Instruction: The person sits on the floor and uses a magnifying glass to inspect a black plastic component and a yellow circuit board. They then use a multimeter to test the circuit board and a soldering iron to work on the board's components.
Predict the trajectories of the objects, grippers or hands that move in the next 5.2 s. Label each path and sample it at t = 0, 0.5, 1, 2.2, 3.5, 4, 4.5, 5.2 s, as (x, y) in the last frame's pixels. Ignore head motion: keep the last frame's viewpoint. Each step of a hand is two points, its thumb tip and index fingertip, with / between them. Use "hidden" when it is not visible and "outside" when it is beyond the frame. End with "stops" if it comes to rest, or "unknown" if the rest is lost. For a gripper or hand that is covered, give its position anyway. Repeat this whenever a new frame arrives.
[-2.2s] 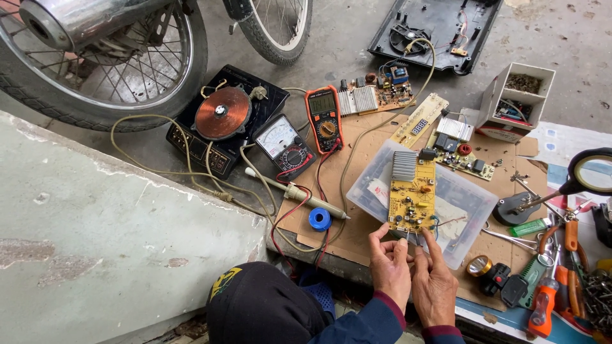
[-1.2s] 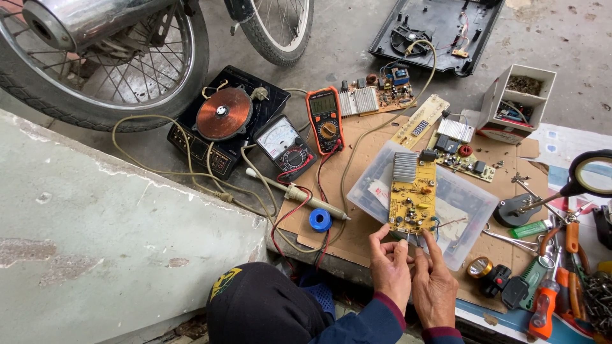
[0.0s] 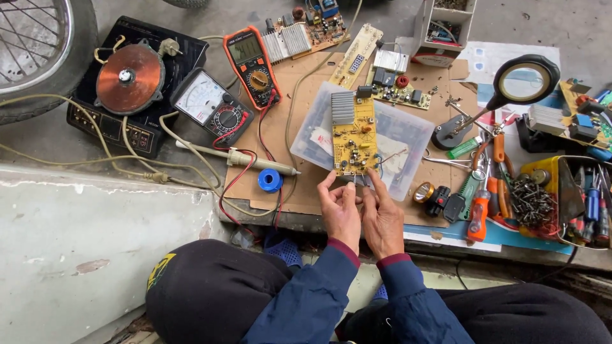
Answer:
red multimeter probe: (365, 182) (368, 184) (373, 189) (371, 189) (369, 187) (372, 190) (374, 191) (403, 191)
black multimeter probe: (353, 183) (357, 186) (360, 190) (360, 190) (356, 188) (359, 190) (362, 192) (358, 188)
left hand: (349, 185)/(335, 173) (355, 191)/(340, 176) (358, 195)/(342, 180) (357, 195)/(341, 180) (351, 190)/(336, 178) (357, 196)/(342, 181) (360, 197)/(344, 181) (355, 190)/(340, 179)
right hand: (366, 191)/(367, 169) (370, 198)/(374, 173) (371, 203)/(377, 178) (372, 203)/(376, 179) (368, 197)/(370, 174) (372, 203)/(376, 178) (374, 204)/(379, 178) (404, 202)/(402, 188)

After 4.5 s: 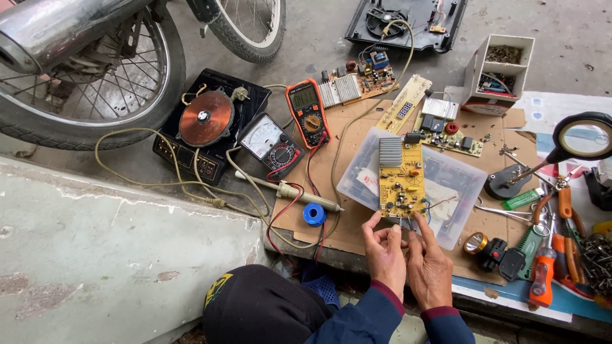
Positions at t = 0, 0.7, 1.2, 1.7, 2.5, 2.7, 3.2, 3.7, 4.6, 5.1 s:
red multimeter probe: (412, 226) (442, 228) (454, 230) (451, 226) (445, 226) (445, 226) (443, 228) (435, 230) (434, 233) (439, 222)
black multimeter probe: (399, 226) (395, 222) (412, 233) (420, 238) (423, 238) (423, 238) (423, 236) (417, 232) stops
left hand: (397, 230)/(381, 214) (392, 223)/(377, 211) (409, 236)/(410, 232) (419, 242)/(417, 239) (425, 241)/(422, 239) (424, 241)/(422, 239) (424, 238)/(422, 235) (416, 234)/(413, 231) stops
right hand: (412, 239)/(417, 214) (443, 240)/(441, 225) (455, 238)/(453, 223) (455, 234)/(450, 221) (451, 235)/(445, 221) (451, 235)/(445, 221) (447, 237)/(442, 222) (441, 238)/(436, 227) (438, 241)/(433, 231) (447, 227)/(443, 220)

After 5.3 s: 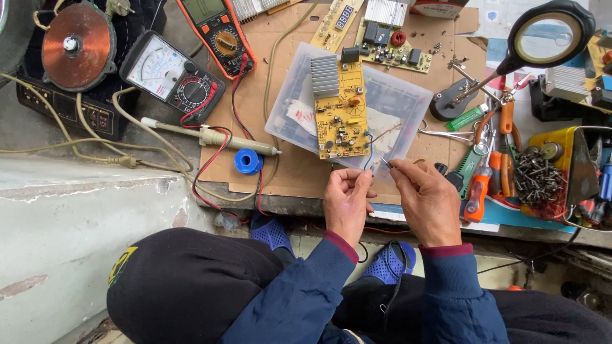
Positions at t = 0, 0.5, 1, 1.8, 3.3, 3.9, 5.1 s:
red multimeter probe: (389, 164) (390, 170) (392, 170) (392, 170) (400, 167) (383, 155) (375, 152)
black multimeter probe: (369, 171) (370, 169) (370, 169) (369, 164) (362, 170) (347, 168) (345, 172)
left hand: (369, 173)/(361, 176) (370, 172)/(362, 172) (370, 173)/(364, 170) (369, 166)/(365, 163) (360, 173)/(361, 169) (343, 174)/(346, 172) (349, 169)/(355, 175)
right hand: (398, 172)/(393, 162) (396, 176)/(393, 164) (397, 175)/(394, 162) (396, 175)/(392, 159) (404, 175)/(403, 164) (381, 161)/(384, 163) (392, 162)/(397, 159)

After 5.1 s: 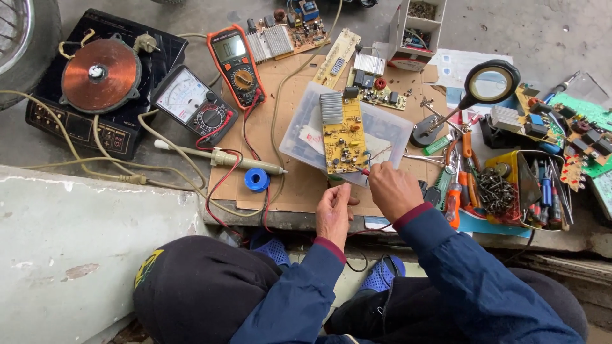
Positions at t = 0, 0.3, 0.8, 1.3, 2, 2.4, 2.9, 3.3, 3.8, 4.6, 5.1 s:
red multimeter probe: (364, 172) (384, 183) (381, 203) (371, 214) (361, 218) (362, 253) (362, 250) (362, 248) (364, 242) (362, 243) (362, 248)
black multimeter probe: (341, 188) (354, 193) (335, 213) (320, 221) (307, 217) (310, 216) (314, 216) (315, 216) (327, 226) (332, 236) (336, 239)
tiny electronic component with wire leads: hidden hidden (363, 206) (350, 212) (336, 208) (336, 209) (338, 209) (340, 208) stops
left hand: (346, 185)/(349, 191) (368, 192)/(368, 193) (358, 213)/(355, 207) (344, 215)/(342, 213) (331, 208)/(329, 206) (332, 208)/(330, 206) (334, 211)/(334, 211) (336, 210)/(334, 209) (324, 209)/(336, 209) (341, 212)/(342, 207) (336, 217)/(341, 213)
right hand: (379, 180)/(383, 178) (374, 192)/(377, 199) (368, 214)/(371, 221) (355, 213)/(351, 219) (365, 215)/(350, 212) (353, 229)/(346, 215) (353, 228)/(347, 215) (355, 228)/(347, 216) (363, 224)/(354, 212) (360, 226)/(351, 212) (363, 232)/(351, 220)

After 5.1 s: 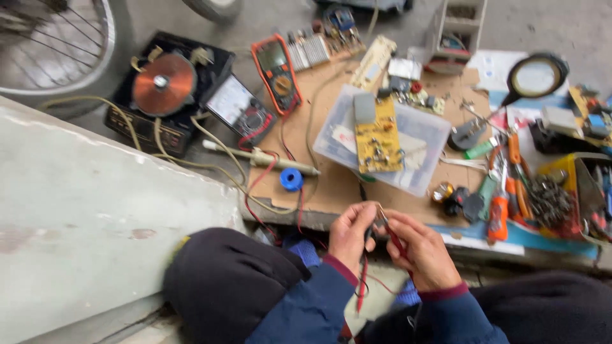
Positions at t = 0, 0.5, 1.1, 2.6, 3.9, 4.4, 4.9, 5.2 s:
red multimeter probe: (396, 241) (397, 248) (397, 249) (397, 248) (411, 239) (427, 208) stops
black multimeter probe: (369, 231) (369, 239) (370, 240) (371, 239) (366, 224) (354, 217) (357, 215) (361, 212)
tiny electronic component with wire leads: (377, 204) (378, 213) (379, 213) (380, 212) (398, 225) (384, 205) (386, 202) (390, 204)
left hand: (369, 208)/(374, 206) (372, 216)/(377, 215) (373, 217)/(377, 217) (374, 215)/(378, 215) (392, 226)/(390, 227) (376, 207)/(377, 208) (380, 206)/(381, 207) (385, 208)/(385, 209)
right hand: (397, 224)/(385, 213) (396, 230)/(384, 221) (396, 231)/(384, 223) (397, 231)/(386, 220) (413, 234)/(400, 226) (450, 181)/(460, 165) (393, 206)/(388, 208) (397, 207)/(394, 210)

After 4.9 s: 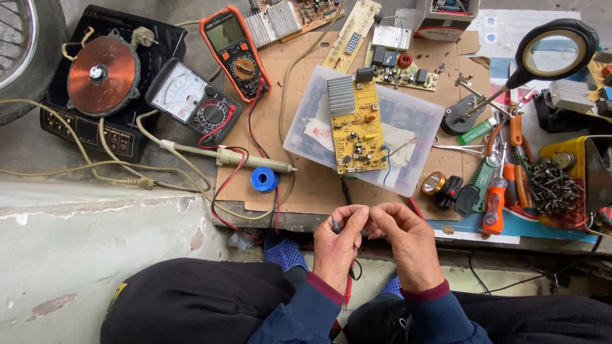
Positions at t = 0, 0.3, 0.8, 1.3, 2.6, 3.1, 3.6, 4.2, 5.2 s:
black multimeter probe: (336, 226) (340, 225) (340, 233) (322, 244) hidden (306, 231) (306, 231) (306, 231) hidden
tiny electronic component with wire leads: (369, 209) (374, 212) (377, 227) (310, 187) (357, 226) (357, 226) (361, 227) (369, 225) (356, 210)
left hand: (362, 215)/(364, 214) (368, 219)/(369, 217) (375, 233)/(371, 228) (309, 193)/(306, 189) (354, 229)/(352, 224) (353, 230)/(352, 225) (358, 232)/(358, 229) (361, 228)/(361, 223) (350, 216)/(349, 211)
right hand: (378, 215)/(372, 216) (382, 215)/(378, 218) (380, 225)/(380, 230) (331, 256)/(327, 239) (365, 232)/(362, 226) (362, 230)/(361, 226) (366, 233)/(365, 227) (379, 235)/(376, 220) (378, 231)/(371, 230)

